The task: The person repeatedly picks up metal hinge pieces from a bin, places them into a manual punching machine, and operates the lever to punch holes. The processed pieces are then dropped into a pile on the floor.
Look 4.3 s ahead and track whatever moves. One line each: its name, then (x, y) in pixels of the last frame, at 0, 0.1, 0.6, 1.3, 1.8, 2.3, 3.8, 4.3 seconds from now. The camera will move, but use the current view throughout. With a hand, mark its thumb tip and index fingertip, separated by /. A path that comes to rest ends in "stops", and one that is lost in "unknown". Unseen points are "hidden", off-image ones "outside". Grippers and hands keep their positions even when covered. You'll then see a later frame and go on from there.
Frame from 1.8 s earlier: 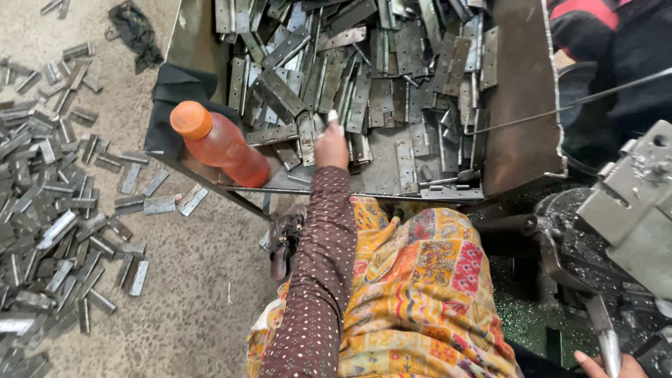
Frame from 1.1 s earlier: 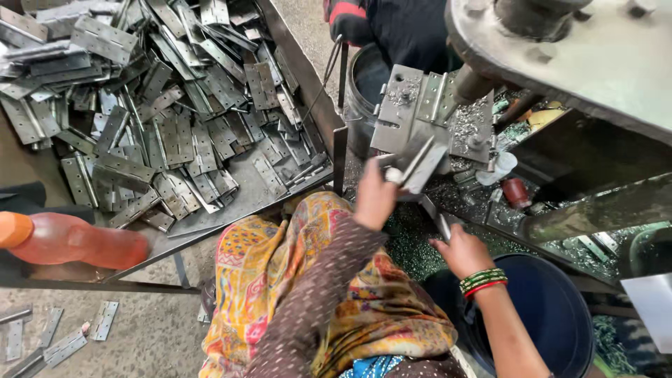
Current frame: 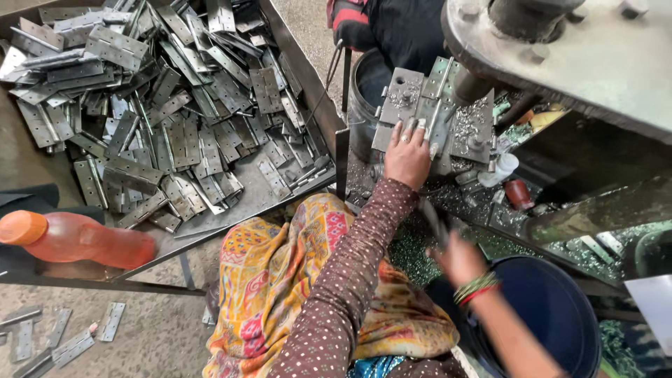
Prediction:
metal press lever: (434, 222) (429, 237) (432, 244) (431, 240) (457, 239) (457, 239) (434, 231) (432, 241)
steel hinge: (433, 122) (434, 123) (442, 120) (440, 105) hidden hidden hidden hidden
steel hinge: hidden hidden hidden hidden (446, 189) (424, 144) (437, 129) (441, 122)
left hand: (427, 145)/(424, 137) (427, 149)/(423, 145) (436, 151)/(435, 144) (429, 138)/(427, 138) (426, 208)/(430, 196) (431, 163)/(432, 157) (427, 154)/(426, 147) (433, 159)/(430, 157)
right hand: (429, 250)/(450, 244) (423, 258)/(443, 254) (422, 263)/(442, 257) (420, 264)/(440, 254) (482, 223)/(497, 211) (473, 221)/(491, 211) (427, 258)/(454, 254) (421, 263)/(444, 251)

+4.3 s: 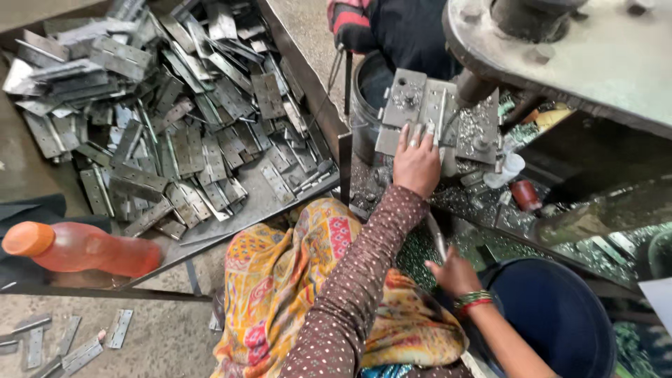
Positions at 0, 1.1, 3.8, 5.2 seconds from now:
metal press lever: (436, 236) (447, 233) (428, 213) (436, 215)
steel hinge: (440, 116) (433, 101) (433, 101) hidden
steel hinge: hidden hidden (370, 167) (426, 131)
left hand: (433, 153)/(431, 151) (444, 207)/(444, 189) (352, 181)/(352, 169) (424, 156)/(416, 149)
right hand: (425, 258)/(449, 246) (434, 254)/(452, 253) (446, 215)/(462, 204) (430, 243)/(455, 232)

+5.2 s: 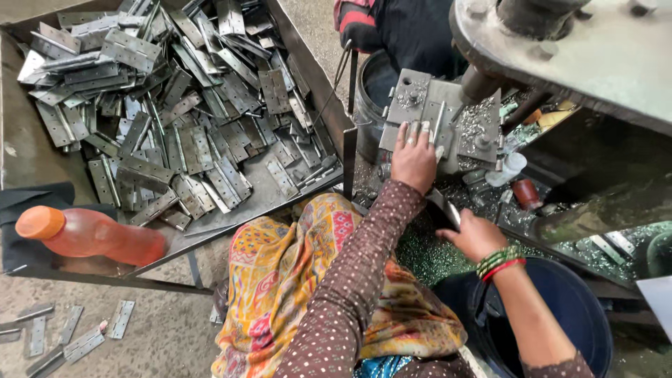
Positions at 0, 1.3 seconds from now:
metal press lever: (447, 209) (438, 231)
steel hinge: (438, 125) (445, 110)
right hand: (440, 238)/(465, 227) (432, 254)/(452, 246)

